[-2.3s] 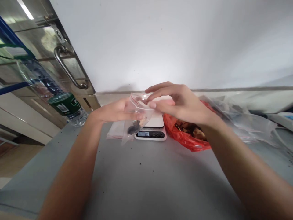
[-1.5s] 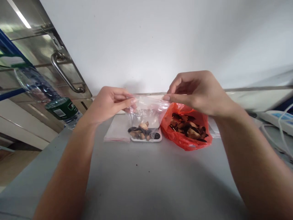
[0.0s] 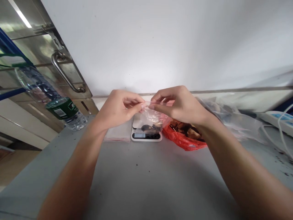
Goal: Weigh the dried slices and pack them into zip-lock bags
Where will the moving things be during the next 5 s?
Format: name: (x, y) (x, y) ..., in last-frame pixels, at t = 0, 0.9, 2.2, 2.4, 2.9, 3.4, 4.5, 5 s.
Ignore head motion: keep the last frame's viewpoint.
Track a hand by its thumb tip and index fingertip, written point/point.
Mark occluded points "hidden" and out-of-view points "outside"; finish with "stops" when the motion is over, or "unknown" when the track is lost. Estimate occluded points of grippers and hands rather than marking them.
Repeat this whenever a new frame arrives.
clear zip-lock bag: (150, 118) (149, 119) (227, 94) (261, 79) (223, 109) stops
clear zip-lock bag: (118, 133) (118, 133) (118, 133) (118, 133) (118, 133) (118, 133) (118, 133) (119, 126)
left hand: (147, 105)/(147, 111) (143, 106)/(141, 113) (163, 92)/(160, 111) (168, 114)/(161, 131) (165, 121)/(178, 113) (139, 120)/(138, 123) (130, 134)/(116, 133) (122, 131)/(116, 134)
right hand: (150, 107)/(152, 111) (155, 107)/(159, 111) (227, 98)/(211, 103) (267, 84)/(246, 75) (229, 103)/(213, 94) (160, 124)/(149, 122) (154, 123)/(149, 121) (156, 122)/(151, 120)

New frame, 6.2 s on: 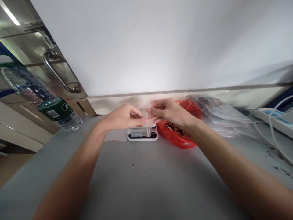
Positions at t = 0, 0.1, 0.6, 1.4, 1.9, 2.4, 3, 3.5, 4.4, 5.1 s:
clear zip-lock bag: (144, 121) (144, 121) (145, 112) (143, 117) (148, 120) (148, 121) (148, 122) (150, 119) (147, 118) (150, 122)
bunch of dried brown slices: hidden hidden hidden hidden hidden hidden (183, 121) (173, 106) hidden hidden
bunch of dried brown slices: hidden hidden hidden hidden hidden hidden hidden hidden (171, 118) (167, 112)
left hand: (149, 121)/(143, 129) (145, 120)/(143, 129) (159, 114)/(154, 103) (156, 122)/(151, 104) (159, 127)/(156, 107) (159, 128)/(156, 108) (160, 132)/(157, 109) (163, 125)/(158, 105) (161, 120)/(152, 104) (166, 128)/(162, 106)
right hand: (141, 113)/(152, 115) (142, 112)/(152, 112) (150, 116)/(143, 113) (171, 114)/(180, 114) (176, 129)/(173, 121) (178, 123)/(174, 118) (184, 125)/(180, 123) (168, 107)/(169, 106) (171, 124)/(168, 124) unknown

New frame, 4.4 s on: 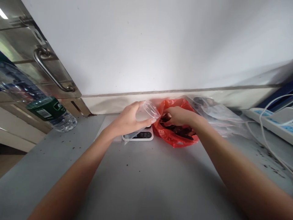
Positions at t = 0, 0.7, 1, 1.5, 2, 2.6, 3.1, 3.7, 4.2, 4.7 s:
clear zip-lock bag: (141, 119) (144, 122) (142, 120) (143, 117) (144, 116) (168, 102) (169, 103) (137, 101) (111, 129) (114, 131)
bunch of dried brown slices: hidden hidden hidden hidden hidden (147, 111) (167, 113) hidden hidden hidden
bunch of dried brown slices: (166, 118) (161, 113) (158, 109) hidden hidden (157, 109) (165, 106) hidden hidden hidden
bunch of dried brown slices: hidden hidden hidden hidden hidden hidden hidden hidden (168, 115) (158, 104)
left hand: (154, 120)/(147, 105) (160, 128)/(156, 106) (160, 122)/(156, 102) (159, 120)/(154, 102) (159, 121)/(150, 99) (151, 104)/(148, 102) (169, 89)/(167, 94) (120, 82)/(120, 90) (114, 115)/(113, 114) (123, 136)/(125, 126)

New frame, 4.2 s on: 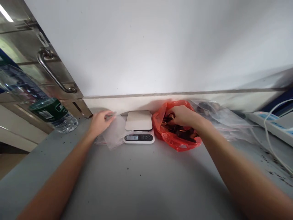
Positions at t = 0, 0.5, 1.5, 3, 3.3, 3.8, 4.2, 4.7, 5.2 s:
clear zip-lock bag: (112, 130) (115, 133) (110, 133) (109, 133) (110, 132) (110, 132) (109, 132) (110, 134) (109, 137)
bunch of dried brown slices: (169, 118) (159, 107) (137, 121) stops
single dark dried slice: hidden hidden hidden (152, 124) (152, 124) (152, 120) (146, 124) (146, 124) hidden
left hand: (115, 116)/(114, 115) (124, 138)/(126, 128) (124, 134)/(120, 139) (123, 132)/(119, 140) (123, 133)/(120, 141) (123, 132)/(120, 141) (121, 133)/(117, 139) (110, 140)/(113, 138) (123, 129)/(118, 126)
right hand: (173, 121)/(169, 122) (160, 112)/(152, 107) (172, 126)/(177, 126) (144, 112)/(145, 118) (155, 116)/(153, 117) (159, 125)/(155, 122) (151, 118)/(149, 118) (151, 112)/(156, 117) (132, 122)/(128, 124)

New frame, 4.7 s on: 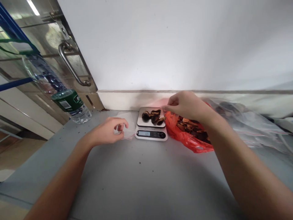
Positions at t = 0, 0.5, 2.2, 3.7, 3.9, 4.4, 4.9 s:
clear zip-lock bag: (123, 127) (123, 130) (125, 127) (128, 118) (123, 123) (124, 124) (131, 124)
left hand: (124, 133)/(126, 131) (137, 123)/(132, 120) (125, 128)/(124, 126) (139, 124)/(136, 103) (132, 129)/(130, 111) (134, 130)/(132, 111) (142, 130)/(139, 109)
right hand: (166, 108)/(172, 113) (147, 116)/(143, 118) unknown

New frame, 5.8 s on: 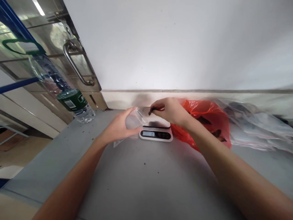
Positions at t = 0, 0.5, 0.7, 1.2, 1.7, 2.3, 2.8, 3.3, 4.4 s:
clear zip-lock bag: (131, 125) (132, 112) (158, 112) (192, 106) (182, 112) (180, 110) (180, 115) (177, 118) (171, 103)
bunch of dried brown slices: (141, 120) (134, 124) (164, 128) (213, 122) (195, 128) (183, 125) (187, 130) (184, 132) (176, 115)
left hand: (142, 127)/(136, 108) (142, 105)/(141, 87) (170, 89)/(173, 77) (187, 94)/(184, 100) (176, 89)/(174, 95) (178, 91)/(172, 102) (176, 96)/(173, 99) (182, 100)/(177, 103) (159, 82)/(157, 86)
right hand: (154, 113)/(147, 115) (163, 103)/(150, 94) (184, 97)/(183, 90) (201, 90)/(210, 95) (190, 109)/(189, 106) (193, 112)/(195, 116) (195, 100)/(195, 106) (180, 101)/(180, 106) (184, 93)/(191, 98)

